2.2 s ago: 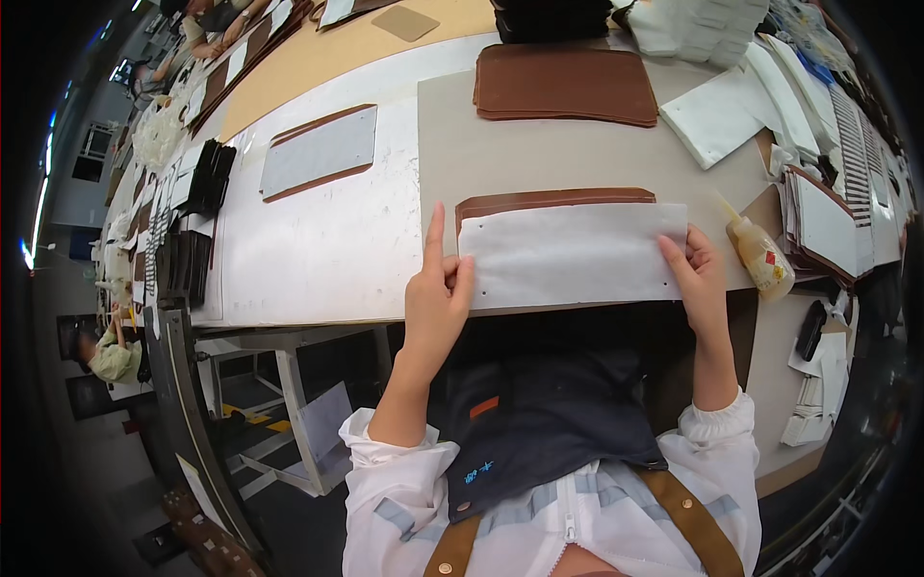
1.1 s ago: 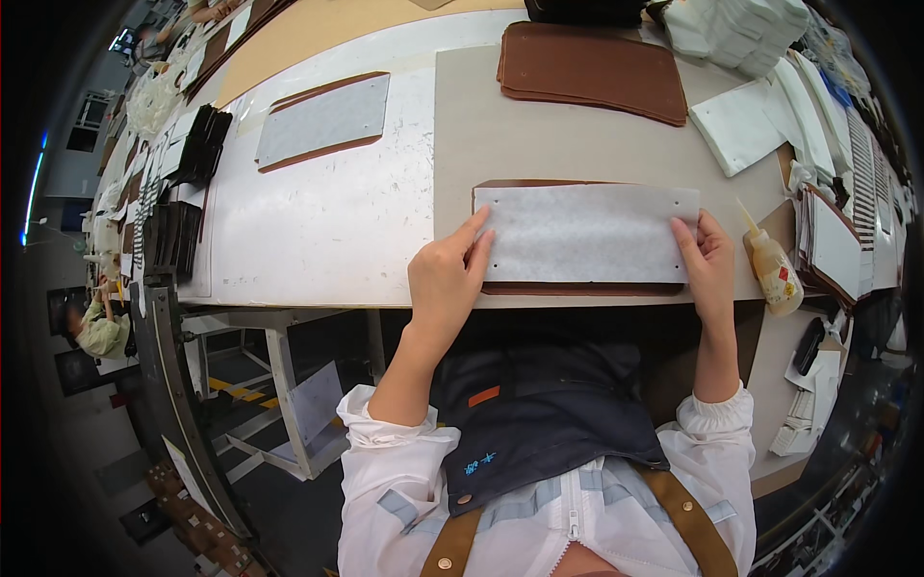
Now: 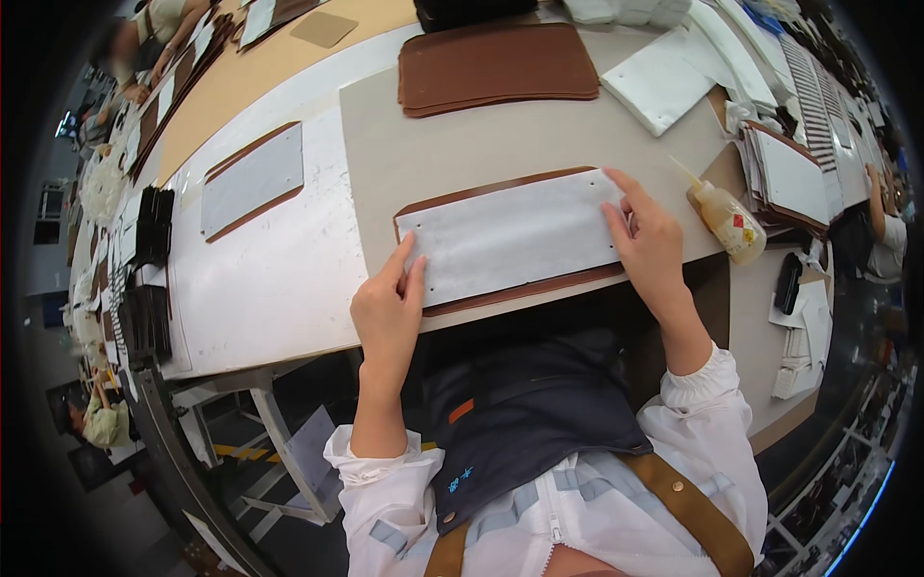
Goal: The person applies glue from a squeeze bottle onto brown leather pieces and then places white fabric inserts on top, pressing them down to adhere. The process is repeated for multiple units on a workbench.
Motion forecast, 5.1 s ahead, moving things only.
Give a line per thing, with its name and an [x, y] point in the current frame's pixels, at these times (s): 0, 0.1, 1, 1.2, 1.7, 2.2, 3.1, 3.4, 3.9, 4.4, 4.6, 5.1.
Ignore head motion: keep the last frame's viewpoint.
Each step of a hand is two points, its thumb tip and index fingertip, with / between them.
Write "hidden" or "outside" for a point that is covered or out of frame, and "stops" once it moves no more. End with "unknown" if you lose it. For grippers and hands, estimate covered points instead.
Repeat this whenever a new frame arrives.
left hand: [419, 263]/[410, 236] [416, 263]/[408, 237] [413, 265]/[403, 235] [412, 269]/[402, 235] [409, 280]/[403, 255] [415, 290]/[415, 262] [396, 328]/[429, 296] [393, 312]/[410, 267] [470, 269]/[438, 208] [393, 293]/[358, 249] [382, 312]/[370, 273] [383, 319]/[382, 289]
right hand: [610, 210]/[612, 177] [608, 211]/[607, 192] [604, 217]/[604, 201] [604, 214]/[605, 194] [620, 238]/[621, 218] [621, 241]/[616, 221] [518, 304]/[495, 270] [528, 285]/[508, 258] [544, 257]/[561, 179] [567, 199]/[569, 158] [546, 279]/[536, 235] [547, 286]/[535, 247]

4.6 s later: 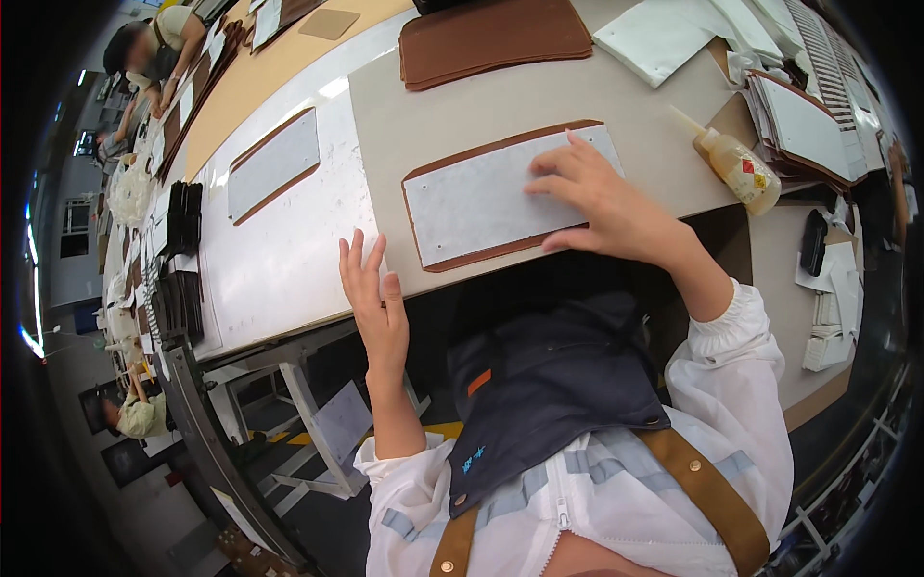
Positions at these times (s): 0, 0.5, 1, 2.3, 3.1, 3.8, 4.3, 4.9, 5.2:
white fabric insert: [505, 195] [505, 195] [505, 195] [299, 238] stops
brown leather piece: [517, 245] [517, 245] [517, 245] [311, 273] stops
glue squeeze bottle: [739, 170] [739, 170] [739, 170] [733, 163] [745, 152] [714, 153] [707, 154] stops
left hand: [393, 270]/[383, 236] [395, 278]/[394, 250] [392, 280]/[394, 257] [244, 247]/[244, 250] [163, 511]/[316, 554] [166, 408]/[299, 522] [209, 318]/[310, 417] [343, 275]/[378, 272] unknown
right hand: [554, 234]/[538, 189] [555, 240]/[539, 202] [559, 231]/[539, 203] [746, 157]/[758, 138] [774, 167]/[772, 139] [741, 160]/[740, 140] [730, 159]/[743, 139] [721, 155]/[737, 140] [720, 154]/[736, 140]

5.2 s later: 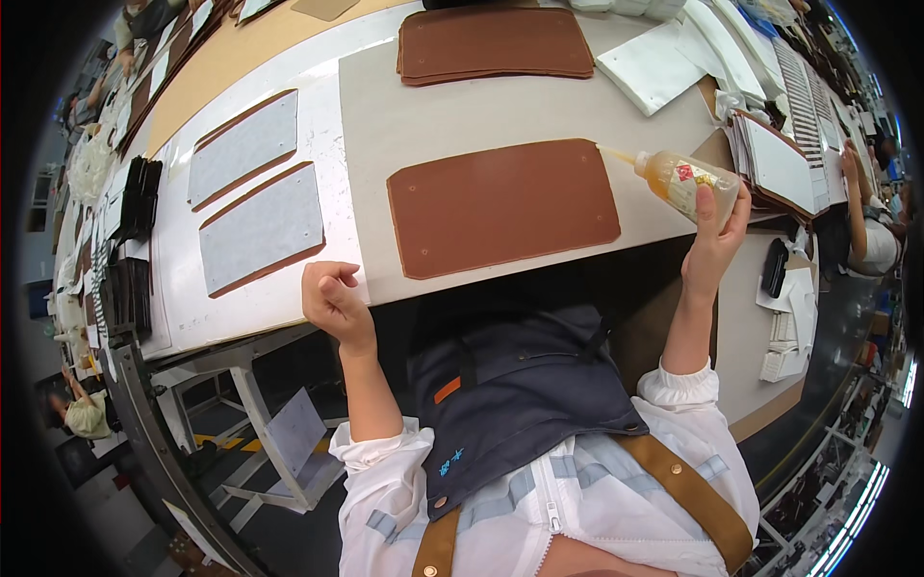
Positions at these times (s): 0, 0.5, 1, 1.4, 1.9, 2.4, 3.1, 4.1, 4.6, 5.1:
glue squeeze bottle: [690, 186] [688, 188] [654, 191] [606, 193] [522, 189] [488, 131] [497, 192] [685, 119] [695, 150] [721, 207]
right hand: [706, 186]/[719, 174] [701, 188]/[719, 174] [658, 191]/[691, 168] [598, 200]/[645, 163] [497, 204]/[541, 148] [475, 140]/[492, 81] [488, 205]/[487, 140] [709, 112]/[704, 91] [719, 140]/[712, 113] [760, 206]/[738, 182]

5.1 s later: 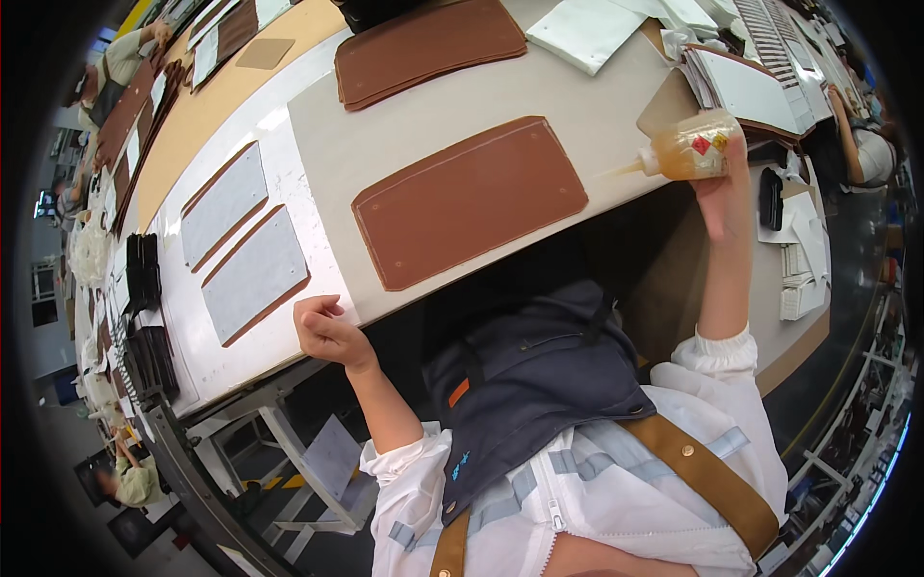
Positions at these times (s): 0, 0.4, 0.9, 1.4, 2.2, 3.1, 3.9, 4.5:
glue squeeze bottle: [693, 149] [685, 223] [658, 246] [586, 276] [614, 174] [688, 135] stops
white fabric insert: hidden hidden hidden hidden hidden [591, 17] [572, 29] hidden
left hand: [300, 314]/[334, 305] [297, 313]/[331, 301] [296, 312]/[331, 302] [302, 312]/[335, 301] [303, 314]/[339, 302] [293, 286]/[344, 277] [549, 82]/[562, 58] outside
right hand: [732, 136]/[704, 118] [708, 232]/[723, 209] [662, 260]/[705, 229] [569, 307]/[629, 256] [662, 207]/[645, 153] [572, 64]/[571, 56] [584, 33]/[592, 36] unknown

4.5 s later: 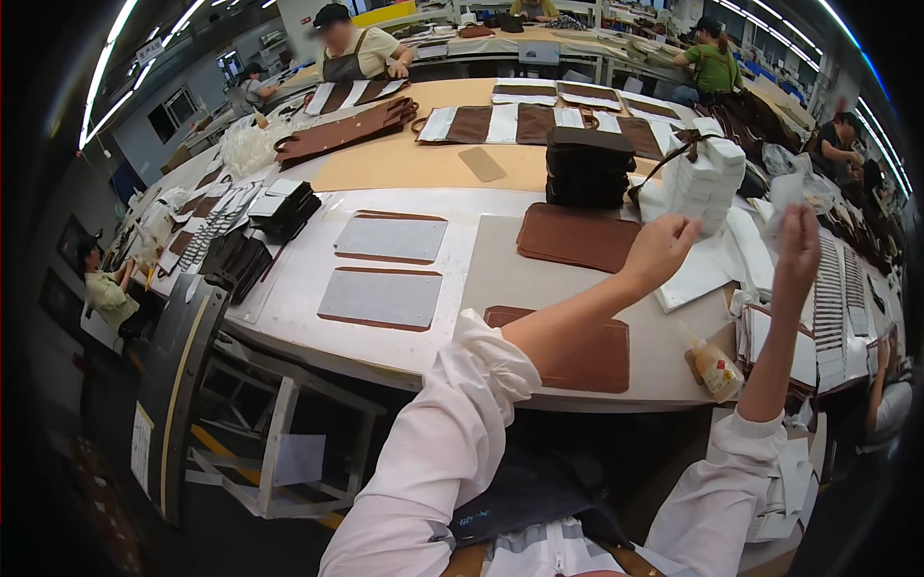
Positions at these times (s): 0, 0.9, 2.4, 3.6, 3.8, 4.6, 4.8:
white fabric insert: [785, 202] [571, 257] [561, 353] stops
left hand: [698, 238]/[697, 239] [573, 226]/[578, 215] [492, 346]/[486, 307] [494, 349]/[491, 329] stops
right hand: [791, 209]/[782, 214] [586, 275]/[592, 234] [630, 349]/[624, 350] [626, 345]/[629, 352] [627, 347]/[630, 352] [625, 346]/[629, 348] [628, 351]/[638, 331]

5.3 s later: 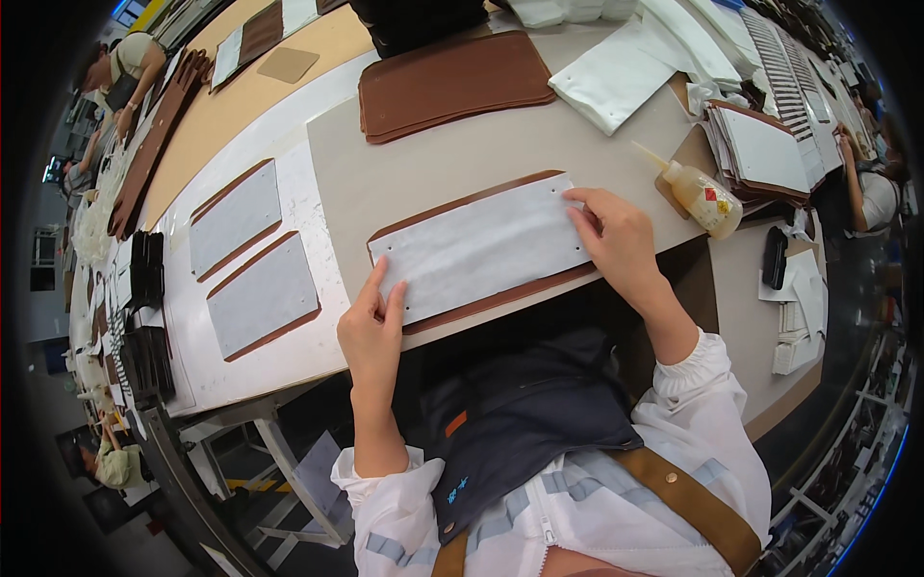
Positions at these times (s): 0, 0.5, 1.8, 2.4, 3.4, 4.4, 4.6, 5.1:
left hand: [400, 287]/[382, 260] [397, 288]/[380, 263] [513, 312]/[508, 259] [555, 325]/[549, 255] [475, 300]/[491, 283] [480, 303]/[508, 280] [463, 318]/[492, 289] [383, 331]/[379, 311]

